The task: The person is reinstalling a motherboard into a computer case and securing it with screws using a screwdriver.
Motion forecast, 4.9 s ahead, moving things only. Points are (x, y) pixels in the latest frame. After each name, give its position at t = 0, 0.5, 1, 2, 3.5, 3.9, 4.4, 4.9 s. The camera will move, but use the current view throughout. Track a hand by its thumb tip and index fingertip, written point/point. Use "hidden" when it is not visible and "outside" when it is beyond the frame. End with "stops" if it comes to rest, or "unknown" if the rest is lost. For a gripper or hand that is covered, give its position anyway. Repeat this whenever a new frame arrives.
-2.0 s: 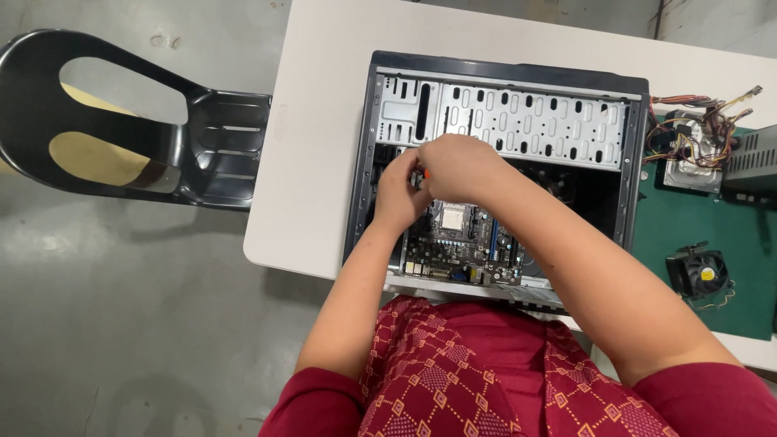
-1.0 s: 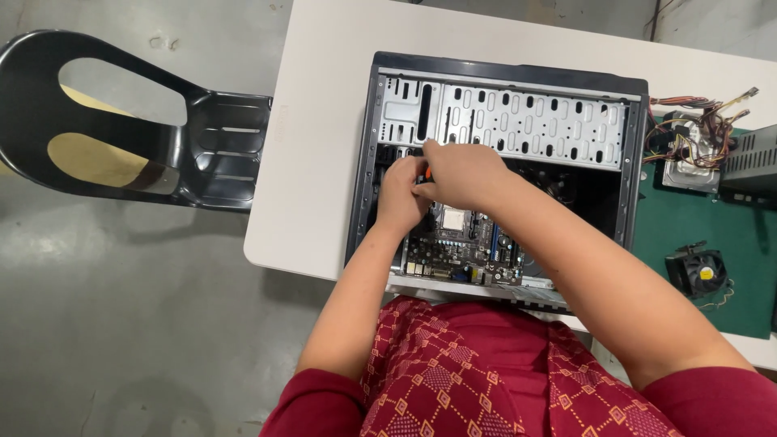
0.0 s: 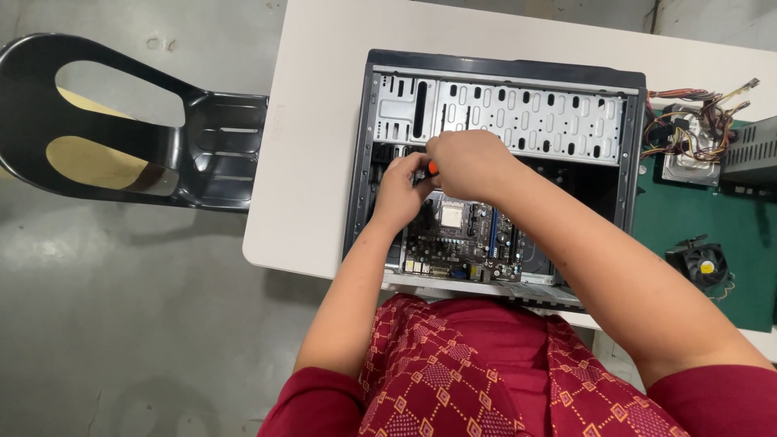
orange and black screwdriver: (430, 170) (474, 167) (555, 174) (545, 176) (517, 191) (517, 187) (523, 186) (512, 188)
left hand: (443, 179)/(436, 170) (478, 181)/(479, 159) (536, 193)/(549, 182) (529, 192)/(543, 172) (522, 192)/(529, 181) (530, 194)/(529, 174) (531, 201)/(529, 188) (519, 202)/(526, 186)
right hand: (440, 182)/(441, 164) (467, 172)/(487, 164) (545, 176)/(559, 163) (538, 176)/(552, 164) (533, 170)/(559, 178) (539, 192)/(542, 193) (542, 193)/(549, 195) (529, 205)/(525, 190)

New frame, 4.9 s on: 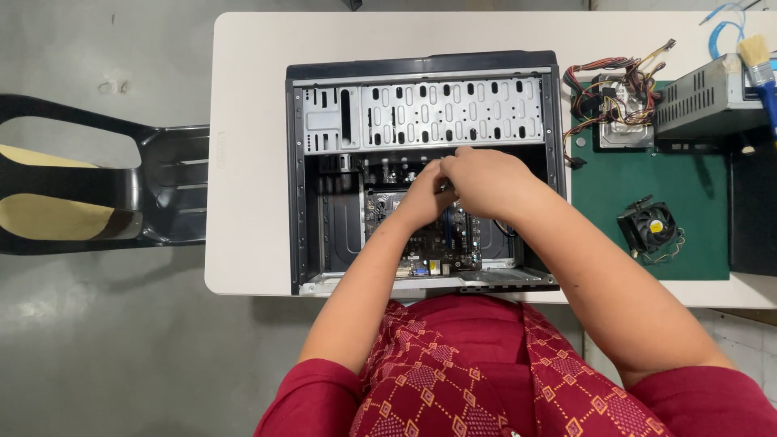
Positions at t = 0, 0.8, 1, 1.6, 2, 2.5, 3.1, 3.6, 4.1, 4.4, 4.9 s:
orange and black screwdriver: (447, 180) (455, 176) (455, 178) (457, 177) (455, 179) (456, 179) (454, 180) (459, 176) (469, 175) (473, 188) (463, 191)
left hand: (460, 192)/(465, 175) (415, 191)/(396, 182) (417, 188)/(396, 178) (421, 187)/(399, 172) (423, 189)/(398, 167) (420, 192)/(395, 169) (417, 190)/(393, 171) (420, 188)/(395, 169) (425, 190)/(394, 168) (426, 192)/(399, 172) (425, 197)/(404, 175)
right hand: (460, 194)/(456, 180) (462, 178)/(466, 169) (473, 185)/(470, 178) (466, 177)/(486, 169) (463, 176)/(480, 175) (475, 186)/(467, 179) (456, 193)/(464, 168) (462, 174)/(476, 164) (477, 189)/(481, 165) (484, 201)/(480, 180) (489, 199)/(483, 196)

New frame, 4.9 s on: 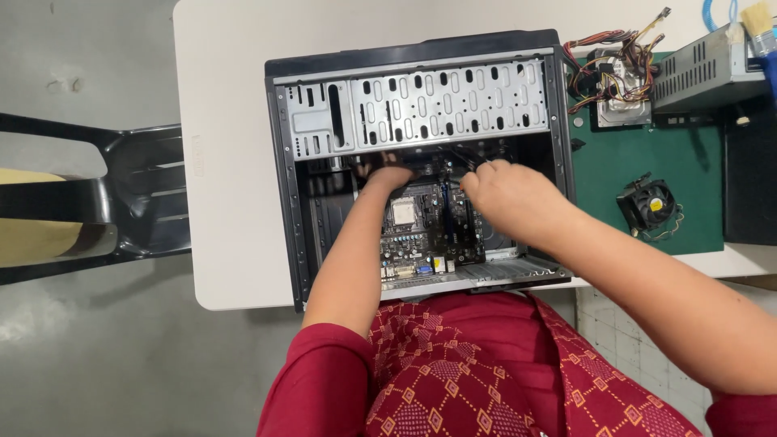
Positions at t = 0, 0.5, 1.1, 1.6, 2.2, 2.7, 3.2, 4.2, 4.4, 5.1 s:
orange and black screwdriver: (464, 186) (473, 182) (466, 180) (467, 174) (462, 181) (467, 173) (471, 177) (495, 178) (505, 186) (556, 207)
left hand: (417, 186)/(393, 164) (413, 191)/(395, 163) (407, 195)/(396, 166) (402, 196)/(396, 166) (396, 194)/(396, 165) (392, 193)/(396, 165) (387, 191)/(393, 163) (381, 182)/(393, 155) (380, 180)/(393, 153) (415, 154)/(391, 159)
right hand: (491, 193)/(485, 189) (478, 186)/(503, 182) (498, 181)/(493, 181) (479, 174)/(494, 187) (491, 184)/(483, 180) (482, 171)/(493, 186) (490, 185)/(491, 168) (495, 173)/(509, 189) (512, 181)/(525, 198) (571, 214)/(574, 235)

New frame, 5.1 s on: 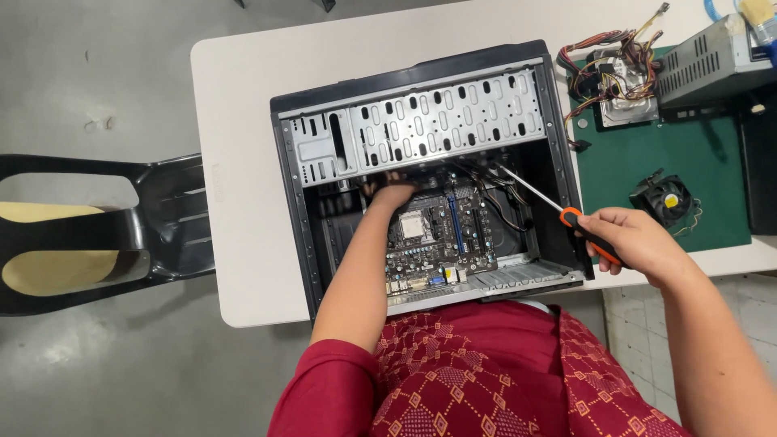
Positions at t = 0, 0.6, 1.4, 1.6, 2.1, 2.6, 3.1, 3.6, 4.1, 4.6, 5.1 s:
orange and black screwdriver: (563, 212) (610, 225) (622, 228) (600, 224) (515, 203) (497, 195) (496, 194) (496, 194) (487, 185) (462, 187) (448, 190)
left hand: (421, 168)/(400, 173) (425, 174)/(397, 165) (443, 193)/(412, 176) (440, 202)/(411, 174) (436, 209)/(413, 180) stops
right hand: (579, 219)/(584, 240) (627, 240)/(618, 254) (630, 248)/(623, 253) (610, 256)/(614, 240) (535, 221)/(534, 202) (515, 211)/(514, 191) (515, 209)/(514, 190) (516, 210)/(515, 191) (499, 195)/(498, 178) (486, 189)/(475, 178) (464, 181)/(467, 185)

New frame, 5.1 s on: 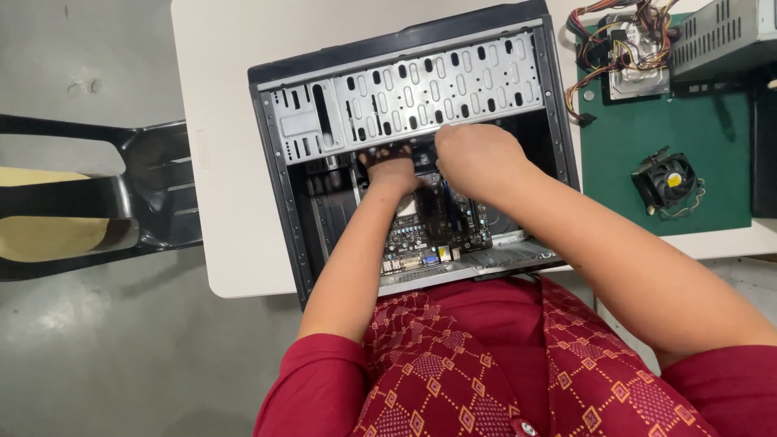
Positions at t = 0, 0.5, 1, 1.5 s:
orange and black screwdriver: (441, 164) (466, 155) (667, 124) (567, 192)
left hand: (430, 184)/(406, 154) (431, 185)/(407, 150) (430, 170)/(408, 181) (405, 198)/(394, 174)
right hand: (458, 155)/(461, 159) (468, 153)/(494, 148) (698, 153)/(677, 155) (563, 220)/(577, 231)

